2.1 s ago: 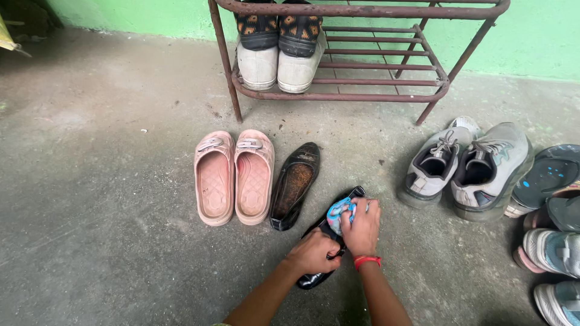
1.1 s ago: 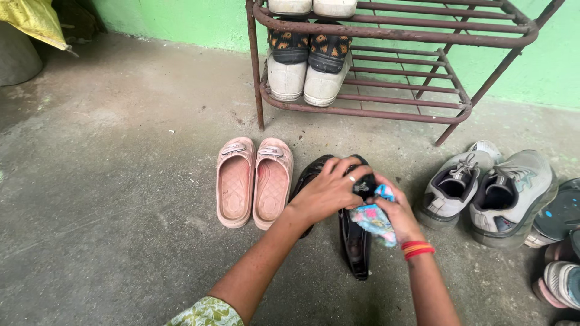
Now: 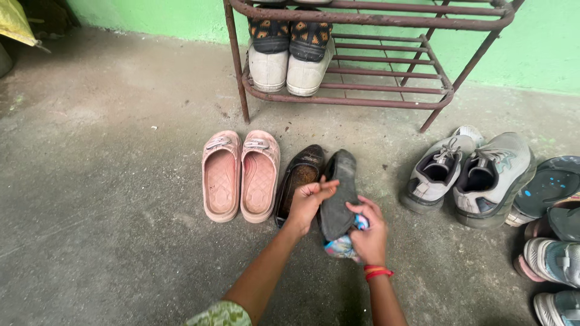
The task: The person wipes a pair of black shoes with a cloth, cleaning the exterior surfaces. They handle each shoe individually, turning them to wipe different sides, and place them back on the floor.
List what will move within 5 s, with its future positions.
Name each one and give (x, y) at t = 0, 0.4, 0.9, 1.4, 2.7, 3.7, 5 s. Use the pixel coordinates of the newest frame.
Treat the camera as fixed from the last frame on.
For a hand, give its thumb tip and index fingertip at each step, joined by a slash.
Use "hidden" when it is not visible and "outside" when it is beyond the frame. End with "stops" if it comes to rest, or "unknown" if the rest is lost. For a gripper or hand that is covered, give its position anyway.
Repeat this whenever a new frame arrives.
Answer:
glossy black flat shoe with dark insole: (338, 195) (350, 184) (336, 209) (336, 216) (334, 218) (331, 214) (335, 208)
blue floral cloth: (346, 243) (363, 212) (354, 228) (375, 198) (327, 228) (337, 220) (332, 215)
left hand: (333, 187)/(324, 196) (329, 164)/(335, 165) (336, 196)/(326, 173) (327, 218)/(331, 190) (314, 225)/(330, 186) (316, 224)/(319, 184) (319, 219)/(319, 193)
right hand: (351, 220)/(351, 203) (372, 194)/(376, 182) (358, 190)/(362, 190) (398, 187)/(402, 182) (326, 224)/(331, 219) (320, 206)/(327, 194) (331, 207)/(323, 192)

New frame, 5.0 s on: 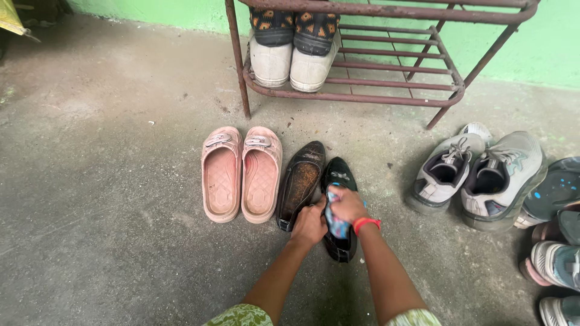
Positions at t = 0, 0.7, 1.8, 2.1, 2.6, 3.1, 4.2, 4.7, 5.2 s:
glossy black flat shoe with dark insole: (340, 209) (342, 210) (342, 216) (345, 216) (342, 216) (338, 220) (337, 213) (337, 221) (339, 220)
blue floral cloth: (336, 216) (330, 214) (323, 226) (323, 228) (315, 226) (324, 236) (333, 242) (321, 228) (323, 225)
left hand: (323, 220)/(323, 193) (326, 197)/(330, 175) (321, 205)/(332, 166) (315, 209)/(333, 166) (317, 200)/(333, 170) (309, 202)/(331, 167) (311, 193)/(330, 167) (305, 201)/(321, 176) (302, 207)/(318, 177)
right hand: (335, 207)/(327, 191) (328, 213)/(328, 208) (327, 186)/(323, 201) (323, 199)/(327, 210) (319, 197)/(333, 198) (317, 222)/(320, 219) (337, 216)/(347, 226) (308, 214)/(321, 213) (301, 210)/(333, 206)

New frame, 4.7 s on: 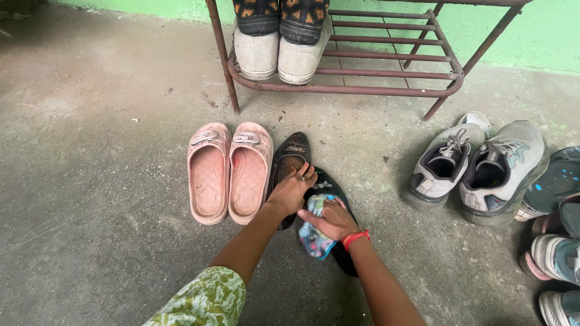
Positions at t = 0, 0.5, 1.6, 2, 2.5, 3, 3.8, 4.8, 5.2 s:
glossy black flat shoe with dark insole: (333, 220) (335, 218) (335, 222) (333, 224) (332, 225) (335, 222) (332, 207) (332, 204) (335, 198)
blue floral cloth: (316, 228) (318, 225) (331, 183) (329, 170) (328, 175) (332, 186) (373, 207) (331, 209) (351, 214)
left hand: (299, 201)/(315, 175) (297, 207)/(312, 176) (318, 213)/(310, 188) (322, 216)/(313, 180) (320, 218)/(311, 180) (319, 217)/(313, 183) (321, 178)/(321, 169) (320, 211)/(310, 208) (323, 212)/(318, 214)
right hand: (301, 215)/(316, 212) (295, 210)/(328, 205) (321, 201)/(323, 184) (323, 187)/(327, 172) (323, 192)/(328, 178) (326, 204)/(327, 192) (372, 194)/(372, 187) (329, 219)/(334, 214) (344, 211)/(361, 212)

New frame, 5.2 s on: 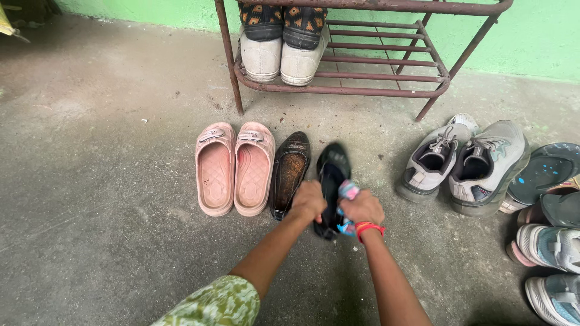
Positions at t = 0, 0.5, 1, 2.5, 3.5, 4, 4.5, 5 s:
glossy black flat shoe with dark insole: (332, 189) (344, 168) (331, 226) (339, 180) (342, 186) (332, 183) stops
blue floral cloth: (347, 204) (355, 197) (360, 209) (333, 189) (325, 201) (367, 161) (326, 170) (335, 175)
left hand: (320, 202)/(315, 205) (310, 189)/(312, 178) (316, 194)/(318, 190) (312, 189)/(314, 180) (311, 194)/(318, 185) (315, 198)/(308, 188) (307, 190)/(305, 186) (314, 192)/(309, 190)
right hand: (341, 201)/(357, 202) (346, 188)/(360, 180) (362, 217)/(367, 194) (327, 204)/(323, 200) (332, 212)/(326, 210) (379, 151)/(385, 145) (319, 189)/(326, 169) (321, 187)/(325, 185)

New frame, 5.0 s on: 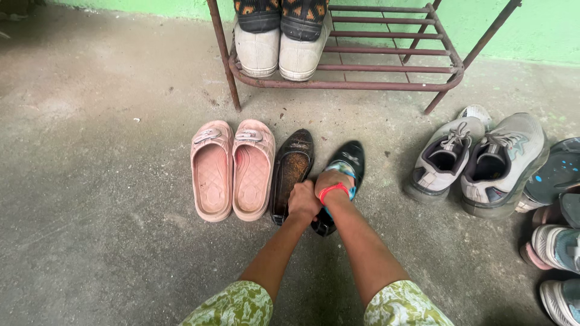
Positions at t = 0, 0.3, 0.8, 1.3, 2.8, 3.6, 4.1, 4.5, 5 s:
blue floral cloth: (340, 176) (340, 188) (378, 196) (342, 179) (360, 179) (324, 186) (347, 189) (320, 181) (329, 169)
left hand: (318, 195)/(312, 193) (314, 193)/(313, 192) (323, 198)/(315, 194) (318, 208)/(314, 199) (319, 200)/(311, 193) (313, 203)/(312, 191) (315, 199)/(310, 179) (317, 192)/(312, 184) (313, 202)/(310, 172)
right hand: (325, 188)/(329, 185) (322, 187)/(323, 188) (374, 188)/(363, 185) (336, 189)/(337, 184) (378, 162)/(384, 165) (328, 180)/(327, 166) (361, 171)/(379, 164) (321, 188)/(330, 181) (323, 173)/(333, 167)

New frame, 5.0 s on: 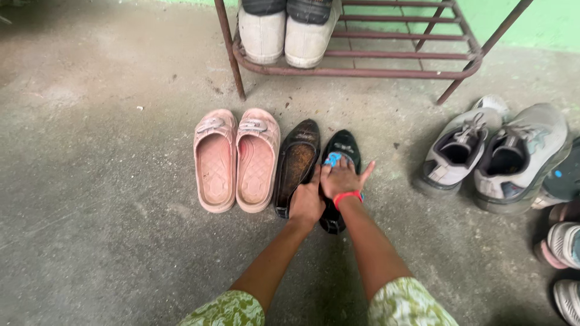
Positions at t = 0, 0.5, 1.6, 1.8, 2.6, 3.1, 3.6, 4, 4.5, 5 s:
glossy black flat shoe with dark insole: (338, 181) (336, 181) (334, 184) (335, 183) (354, 191) (347, 193) (343, 195) (343, 193) (344, 199) (348, 185)
blue floral cloth: (334, 163) (327, 207) (354, 216) (348, 224) (412, 187) (366, 199) (350, 192) (347, 194) (411, 193) (368, 226)
left hand: (317, 196)/(315, 166) (316, 186)/(314, 170) (338, 207)/(330, 213) (345, 191)/(330, 210) (358, 182)/(342, 199) (361, 233)/(352, 229) (352, 252)/(346, 232) (349, 251)/(348, 222) (347, 221)/(328, 199) (329, 198)/(329, 196)
right hand: (328, 167)/(339, 161) (323, 183)/(325, 187) (351, 217)/(356, 209) (341, 230)/(350, 219) (436, 183)/(433, 179) (375, 180)/(380, 169) (332, 181)/(339, 174) (323, 180)/(342, 177) (427, 174)/(418, 175) (362, 196)/(358, 202)

